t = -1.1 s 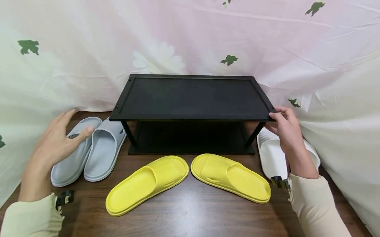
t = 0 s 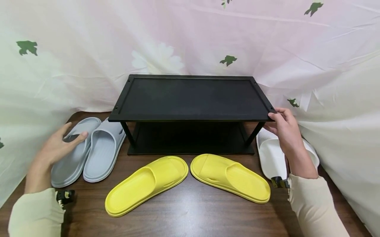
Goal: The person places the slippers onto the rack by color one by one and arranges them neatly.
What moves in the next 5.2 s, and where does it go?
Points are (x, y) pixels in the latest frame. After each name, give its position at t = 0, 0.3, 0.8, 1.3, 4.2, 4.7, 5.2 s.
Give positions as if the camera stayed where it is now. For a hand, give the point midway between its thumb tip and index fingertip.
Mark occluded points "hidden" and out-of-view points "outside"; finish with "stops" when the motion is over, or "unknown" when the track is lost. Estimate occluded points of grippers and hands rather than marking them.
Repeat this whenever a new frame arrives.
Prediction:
light gray slipper: (75, 151) (75, 151) (75, 151) (75, 151) hidden (77, 130) (83, 123)
left hand: (74, 127) (73, 127) (71, 133) (70, 137) unknown

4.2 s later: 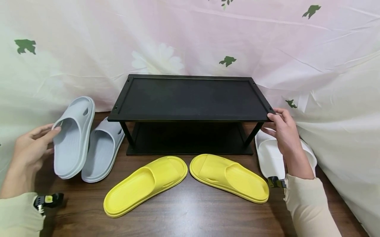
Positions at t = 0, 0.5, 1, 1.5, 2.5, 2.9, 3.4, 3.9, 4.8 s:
light gray slipper: hidden (75, 130) (82, 123) (92, 115) (112, 100) (121, 98) (130, 96) (137, 96) (144, 98)

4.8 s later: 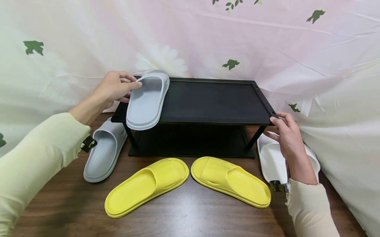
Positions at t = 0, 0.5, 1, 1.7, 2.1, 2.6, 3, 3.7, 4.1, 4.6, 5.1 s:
left hand: (141, 82) (140, 82) (131, 81) (108, 81) (98, 90) (92, 100) (94, 110) (101, 124) (100, 129) stops

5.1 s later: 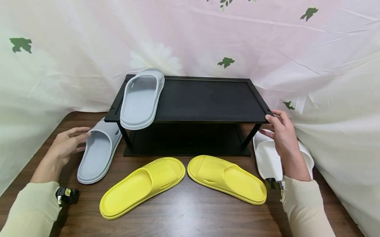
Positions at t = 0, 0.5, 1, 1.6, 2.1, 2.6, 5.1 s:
light gray slipper: (99, 151) (99, 150) (98, 151) (96, 150) (94, 149) (90, 146) hidden
left hand: (92, 131) (93, 132) (91, 132) (89, 131) (85, 131) (79, 130) unknown

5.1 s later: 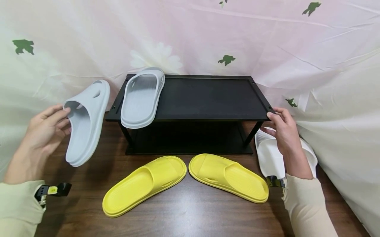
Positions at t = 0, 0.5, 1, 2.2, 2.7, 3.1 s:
light gray slipper: hidden hidden (100, 106) (121, 93) (132, 91) (137, 90)

